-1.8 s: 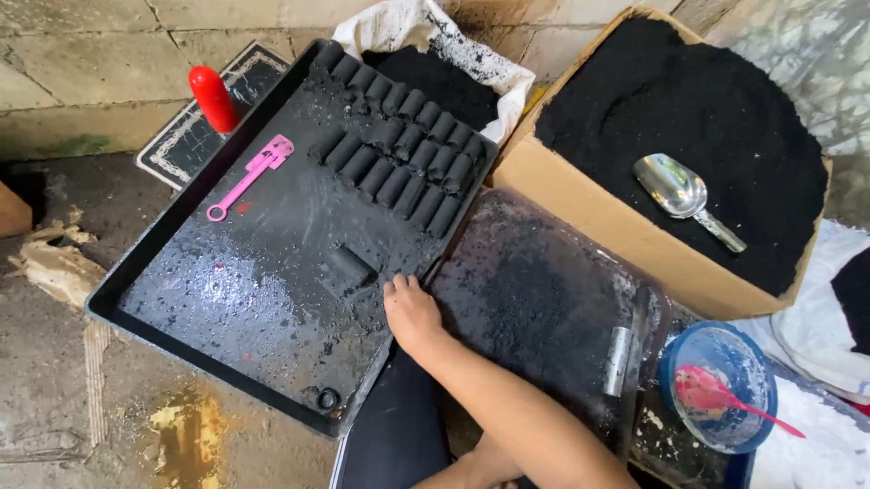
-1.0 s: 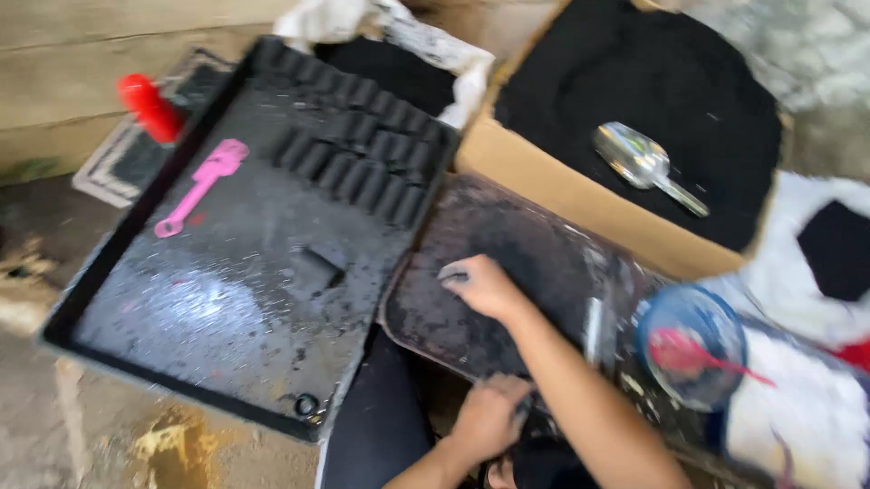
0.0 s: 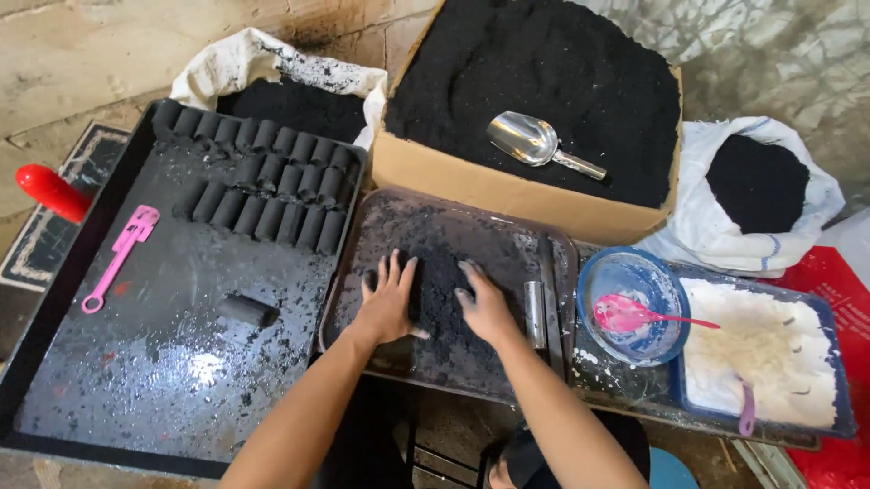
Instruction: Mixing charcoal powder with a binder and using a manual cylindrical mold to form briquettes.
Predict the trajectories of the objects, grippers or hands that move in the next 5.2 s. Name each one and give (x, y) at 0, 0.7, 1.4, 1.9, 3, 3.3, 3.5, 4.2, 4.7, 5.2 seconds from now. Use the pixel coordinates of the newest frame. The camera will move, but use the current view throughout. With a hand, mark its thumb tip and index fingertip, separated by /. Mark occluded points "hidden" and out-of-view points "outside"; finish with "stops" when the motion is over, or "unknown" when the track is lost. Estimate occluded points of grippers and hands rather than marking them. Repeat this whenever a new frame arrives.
damp black charcoal mixture: (439, 289) (440, 300) (434, 298) (441, 296) (438, 283) (440, 295) (440, 309) (444, 284) (445, 305) (439, 291)
left hand: (424, 339)/(416, 262) (433, 323)/(437, 269) (425, 297)/(436, 271) (439, 306)/(441, 269) (439, 327)/(433, 248) (435, 337)/(436, 265) (432, 343)/(437, 273) (427, 288)/(437, 268) (451, 348)/(418, 286) (450, 334)/(423, 273)
right hand: (458, 292)/(459, 263) (449, 324)/(444, 281) (459, 297)/(446, 274) (468, 294)/(453, 269) (448, 269)/(454, 243) (439, 310)/(440, 263) (451, 329)/(443, 275) (463, 285)/(451, 259) (478, 310)/(480, 276) (457, 291)/(467, 267)

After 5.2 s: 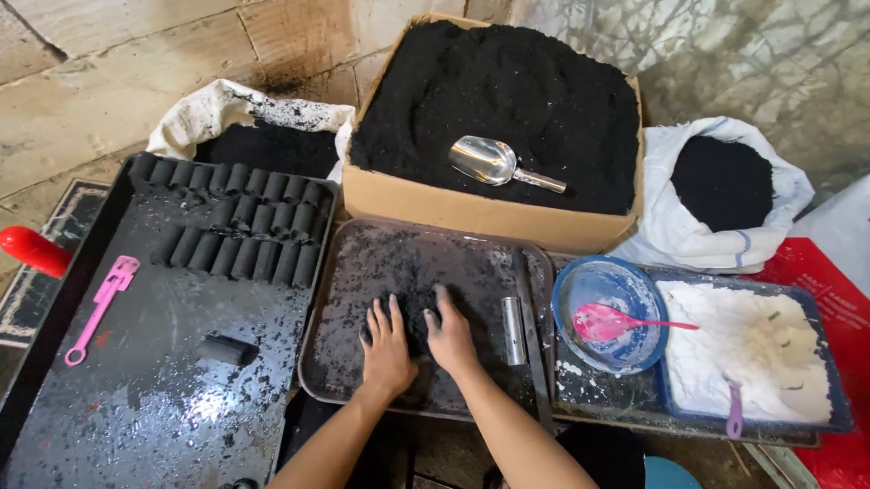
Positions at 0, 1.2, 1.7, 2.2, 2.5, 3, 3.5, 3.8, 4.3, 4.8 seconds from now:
damp black charcoal mixture: (415, 315) (414, 331) (418, 324) (415, 305) (409, 312) (414, 295) (416, 327) (415, 323) (413, 295) (414, 310)
left hand: (425, 357)/(393, 299) (399, 357)/(412, 294) (407, 334)/(407, 302) (399, 307)/(404, 288) (400, 345)/(385, 298) (413, 341)/(401, 280) (405, 365)/(411, 304) (393, 352)/(409, 299) (417, 314)/(406, 268) (405, 329)/(385, 289)
right hand: (427, 314)/(436, 289) (423, 350)/(415, 305) (439, 324)/(420, 298) (440, 304)/(426, 286) (439, 337)/(423, 297) (416, 306)/(426, 287) (430, 342)/(421, 311) (431, 341)/(421, 312) (423, 291)/(416, 272) (439, 315)/(442, 290)

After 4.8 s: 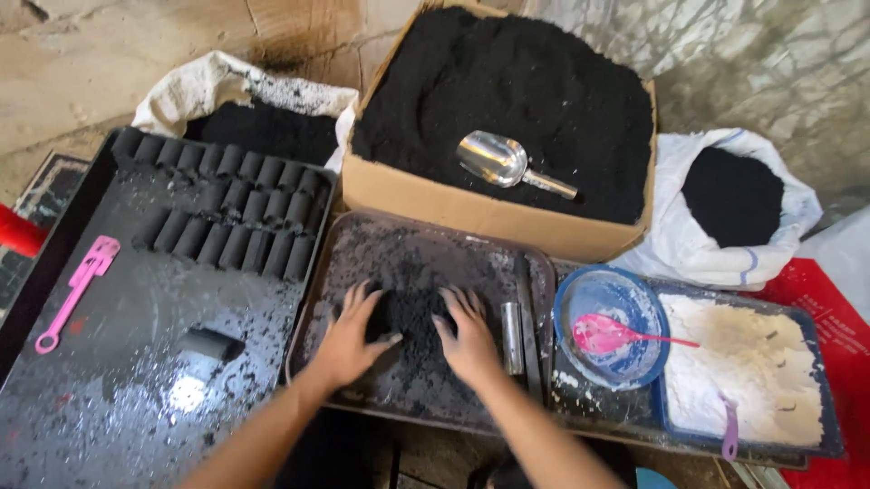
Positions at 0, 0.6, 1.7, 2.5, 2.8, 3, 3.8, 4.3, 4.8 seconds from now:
left hand: (402, 337)/(382, 292) (409, 369)/(408, 301) (402, 318)/(414, 290) (409, 367)/(389, 303) (407, 344)/(408, 294) (396, 344)/(410, 309) (392, 316)/(410, 290) (386, 321)/(401, 288) (399, 310)/(384, 275)
right hand: (438, 323)/(442, 296) (415, 356)/(430, 298) (425, 304)/(424, 282) (429, 330)/(443, 310) (415, 321)/(416, 296) (424, 336)/(417, 307) (442, 311)/(428, 288) (439, 310)/(415, 293) (423, 294)/(423, 276)

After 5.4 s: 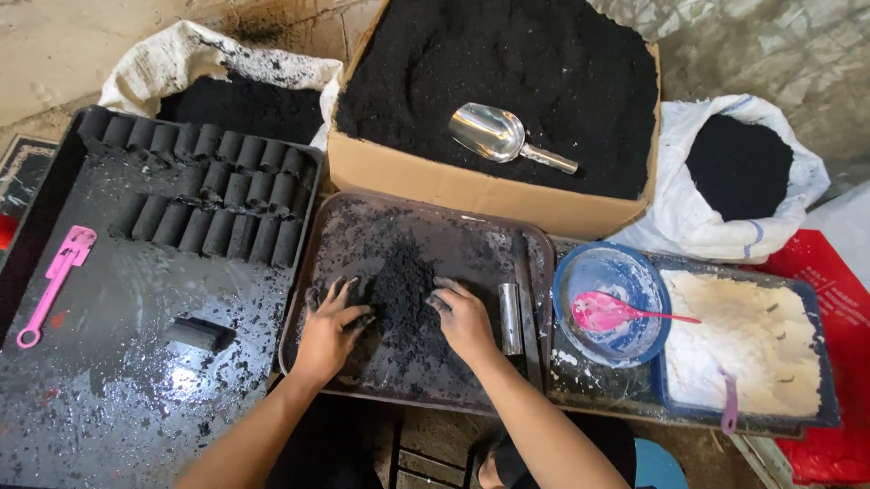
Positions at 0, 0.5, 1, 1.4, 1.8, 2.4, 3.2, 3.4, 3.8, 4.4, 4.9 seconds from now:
damp black charcoal mixture: (402, 289) (400, 282) (396, 278) (395, 279) (407, 286) (402, 291) (401, 310) (404, 305) (402, 276) (401, 290) (401, 291)
left hand: (361, 327)/(373, 308) (392, 319)/(386, 282) (397, 313)/(373, 267) (394, 317)/(374, 263) (381, 317)/(330, 289) (400, 335)/(389, 262) (392, 324)/(404, 282) (390, 311)/(401, 277) (386, 276)/(397, 266) (379, 288)/(388, 270) (381, 286)/(392, 270)
right hand: (435, 300)/(431, 294) (404, 310)/(412, 287) (408, 298)/(425, 269) (402, 304)/(422, 271) (442, 310)/(458, 290) (412, 292)/(418, 261) (427, 322)/(408, 290) (428, 309)/(409, 280) (419, 281)/(413, 257) (427, 290)/(413, 272) (428, 293)/(413, 274)

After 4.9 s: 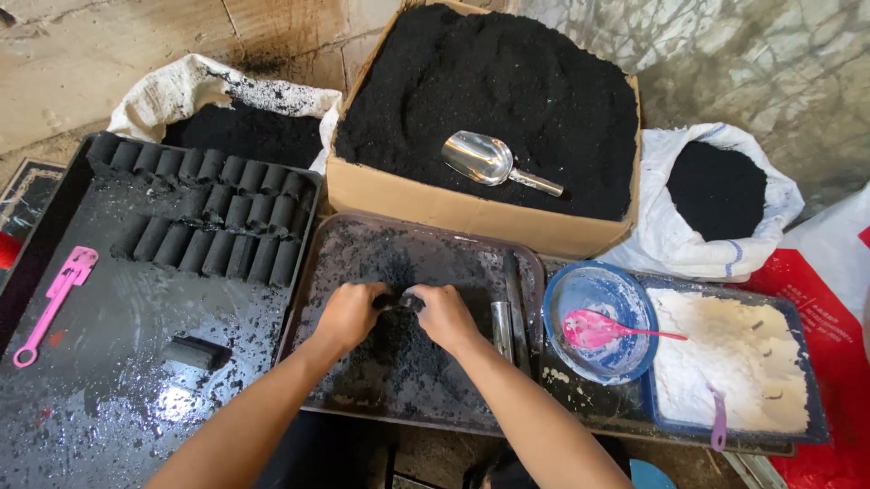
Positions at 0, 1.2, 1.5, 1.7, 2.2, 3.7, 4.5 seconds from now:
damp black charcoal mixture: (397, 310) (395, 324) (391, 340) (392, 333) (393, 317) (401, 312) (398, 328)
left hand: (378, 304)/(388, 289) (390, 349)/(392, 304) (376, 379)/(395, 318) (361, 358)/(389, 319) (379, 322)/(389, 300) (408, 354)/(366, 309) (406, 368)/(374, 295)
right hand: (423, 311)/(409, 293) (410, 333)/(400, 312) (407, 361)/(399, 325) (413, 350)/(401, 324) (415, 311)/(403, 295) (418, 344)/(439, 321) (388, 312)/(386, 287)

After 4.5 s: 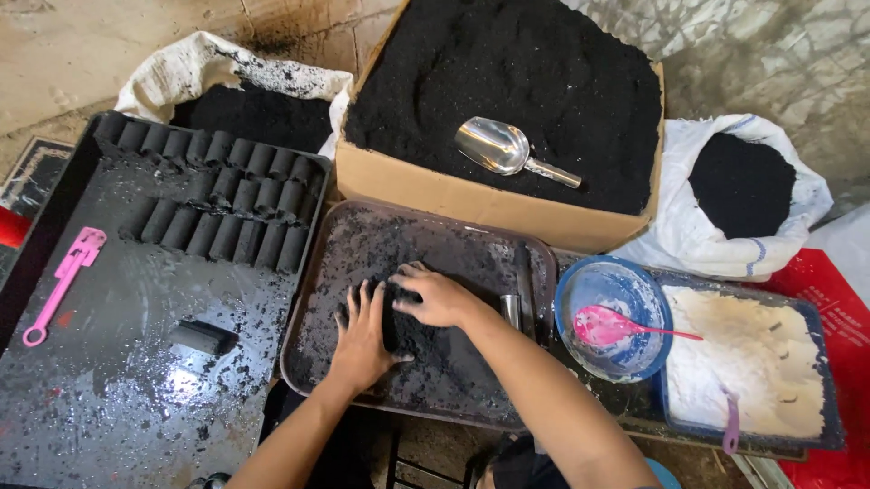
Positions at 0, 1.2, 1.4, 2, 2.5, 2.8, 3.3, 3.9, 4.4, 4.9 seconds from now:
damp black charcoal mixture: (405, 319) (411, 304) (409, 306) (411, 307) (407, 316) (407, 326) (423, 305) (414, 302) (410, 299) (403, 316)
left hand: (412, 360)/(381, 285) (382, 308)/(391, 291) (381, 311)/(394, 289) (387, 343)/(365, 288) (405, 351)/(406, 285) (397, 347)/(406, 302) (411, 318)/(416, 288) (397, 311)/(406, 289) (401, 303)/(408, 284) (385, 325)/(394, 312)
right hand: (395, 304)/(393, 277) (431, 298)/(425, 268) (438, 304)/(430, 272) (448, 321)/(460, 296) (413, 323)/(411, 292) (420, 344)/(413, 311) (424, 313)/(428, 284) (421, 308)/(423, 283) (420, 297)/(424, 280) (423, 334)/(412, 303)

